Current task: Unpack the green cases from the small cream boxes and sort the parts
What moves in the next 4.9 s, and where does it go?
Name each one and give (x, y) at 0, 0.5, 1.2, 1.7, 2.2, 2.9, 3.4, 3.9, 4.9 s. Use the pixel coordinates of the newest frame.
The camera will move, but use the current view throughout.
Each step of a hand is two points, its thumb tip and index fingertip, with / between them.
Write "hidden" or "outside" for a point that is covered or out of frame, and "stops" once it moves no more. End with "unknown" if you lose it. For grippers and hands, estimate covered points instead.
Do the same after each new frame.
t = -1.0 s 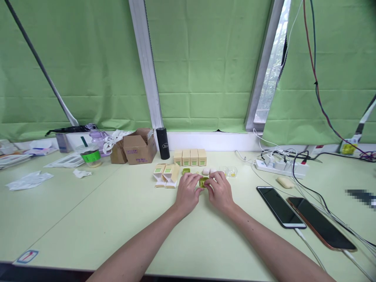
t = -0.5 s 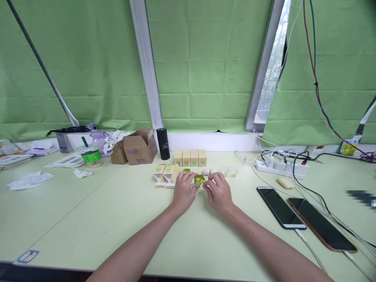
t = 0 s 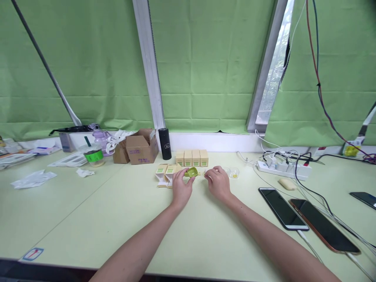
left hand: (192, 177)/(190, 169) (192, 177)/(189, 169) (192, 174)/(190, 170) (189, 170)/(192, 177) (190, 172)/(192, 175) (197, 173)/(199, 164) (194, 174)/(195, 166) (193, 175)/(195, 165) (199, 195)/(205, 195)
right hand: (210, 176)/(205, 178) (205, 173)/(202, 174) (205, 194)/(202, 193) (206, 196)/(202, 197) (206, 197)/(202, 198) (206, 197)/(202, 197) (206, 197)/(202, 197) (206, 197)/(202, 197) (208, 193)/(202, 193)

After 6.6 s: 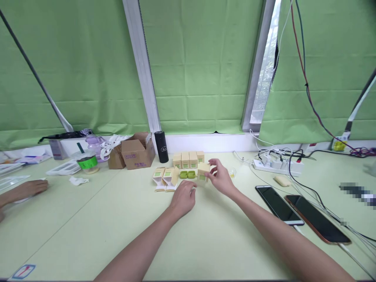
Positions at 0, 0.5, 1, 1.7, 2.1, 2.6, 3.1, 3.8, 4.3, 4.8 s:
small cream box: (203, 172) (202, 190) (202, 189) (202, 188) (203, 186) (203, 185) (201, 185) (204, 189) stops
left hand: (193, 191)/(198, 189) (189, 191)/(195, 183) (188, 192)/(194, 190) (201, 196)/(197, 180) (203, 193)/(198, 180) (199, 191)/(201, 184) (198, 191)/(202, 186) (203, 197)/(203, 187) (202, 196)/(198, 182) (202, 195)/(202, 181)
right hand: (207, 172)/(208, 163) (210, 194)/(209, 183) (214, 189)/(211, 182) (213, 187)/(210, 185) (213, 182)/(210, 182) (209, 191)/(211, 179) (209, 193)/(210, 181) (208, 190)/(209, 184) (216, 180)/(214, 176) (222, 182)/(213, 176)

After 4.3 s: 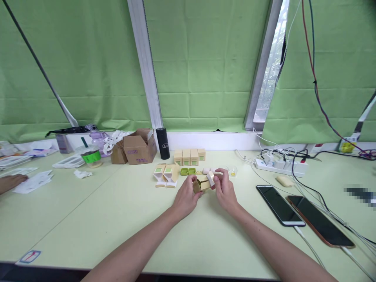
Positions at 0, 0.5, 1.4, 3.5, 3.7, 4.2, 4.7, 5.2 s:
small cream box: (202, 183) (203, 183) (201, 184) (200, 181) (202, 180) (200, 180) (190, 174) (189, 173)
green case lid: hidden (201, 184) (202, 184) (207, 186) (209, 186) (205, 189) (209, 197) (209, 186)
left hand: (201, 192)/(197, 179) (201, 191)/(201, 178) (200, 193)/(200, 174) (194, 188)/(204, 176) (195, 187)/(203, 175) (193, 186)/(201, 174) (187, 182)/(187, 166) (190, 180)/(185, 164)
right hand: (215, 177)/(214, 173) (221, 180)/(212, 173) (212, 191)/(210, 190) (211, 178)/(214, 184) (212, 178)/(215, 184) (207, 183)/(211, 187) (214, 191)/(211, 193) (213, 181)/(211, 184)

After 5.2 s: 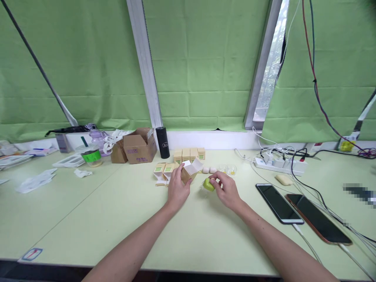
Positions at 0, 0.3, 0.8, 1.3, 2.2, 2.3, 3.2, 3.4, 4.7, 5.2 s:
small cream box: (189, 172) (189, 172) (191, 172) (194, 172) (203, 174) (203, 174) (201, 176) (201, 177) stops
left hand: (190, 178)/(185, 163) (190, 178)/(184, 163) (192, 178)/(186, 164) (190, 174)/(189, 169) (200, 183)/(199, 169) (202, 184)/(199, 169) (201, 185)/(199, 170) (200, 189)/(200, 170) (201, 186)/(197, 174) (199, 182)/(197, 174)
right hand: (212, 180)/(211, 182) (211, 174)/(208, 176) (210, 180)/(205, 179) (209, 182)/(206, 174) (209, 176)/(207, 176) (208, 176)/(206, 176) (207, 178)/(206, 179) (207, 178)/(206, 180) (208, 176)/(204, 178) (206, 178)/(204, 175)

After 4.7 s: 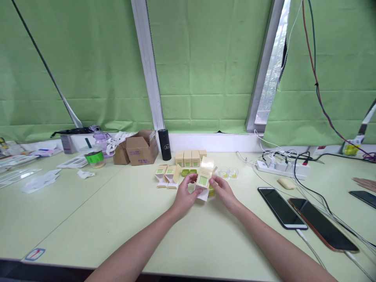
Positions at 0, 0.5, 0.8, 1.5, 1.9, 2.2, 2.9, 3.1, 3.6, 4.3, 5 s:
small cream box: (203, 182) (204, 182) (203, 182) (208, 179) (209, 186) (208, 183) (197, 166) (211, 150) (225, 155) (223, 158) (225, 159)
left hand: (203, 188)/(199, 177) (201, 184)/(199, 176) (199, 182)/(197, 176) (198, 187)/(199, 182) (197, 190)/(204, 191) (197, 188)/(202, 187) (191, 176)/(190, 173) (193, 177)/(192, 176) (196, 181)/(196, 182) (198, 184)/(199, 186) (200, 185)/(200, 186)
right hand: (210, 179)/(206, 181) (207, 181)/(205, 178) (208, 182)/(207, 180) (211, 183)/(211, 175) (213, 186)/(215, 173) (211, 184)/(213, 174) (208, 175)/(209, 174) (218, 156)/(220, 156) (230, 159)/(232, 157) (229, 163)/(230, 161) (230, 158)/(231, 158)

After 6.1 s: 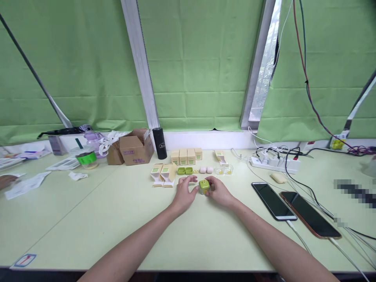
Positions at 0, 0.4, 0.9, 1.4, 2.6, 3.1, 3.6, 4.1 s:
green case lid: (204, 184) (210, 173) (210, 175) (210, 176) (201, 181) (201, 183) (198, 179) (187, 177)
clear plastic case base: (203, 190) (209, 178) (212, 180) (211, 181) (200, 186) (201, 187) (200, 185) (203, 183)
left hand: (197, 187)/(197, 178) (195, 175)/(196, 170) (197, 181)/(198, 177) (198, 181)/(199, 179) (196, 178)/(196, 179) (197, 180)/(197, 182) (193, 177)/(193, 178) (185, 173)/(184, 179)
right hand: (206, 193)/(204, 183) (214, 175)/(209, 173) (217, 174)/(210, 175) (216, 178)/(213, 171) (202, 189)/(205, 177) (201, 190)/(203, 179) (202, 189)/(204, 175) (205, 188)/(204, 181)

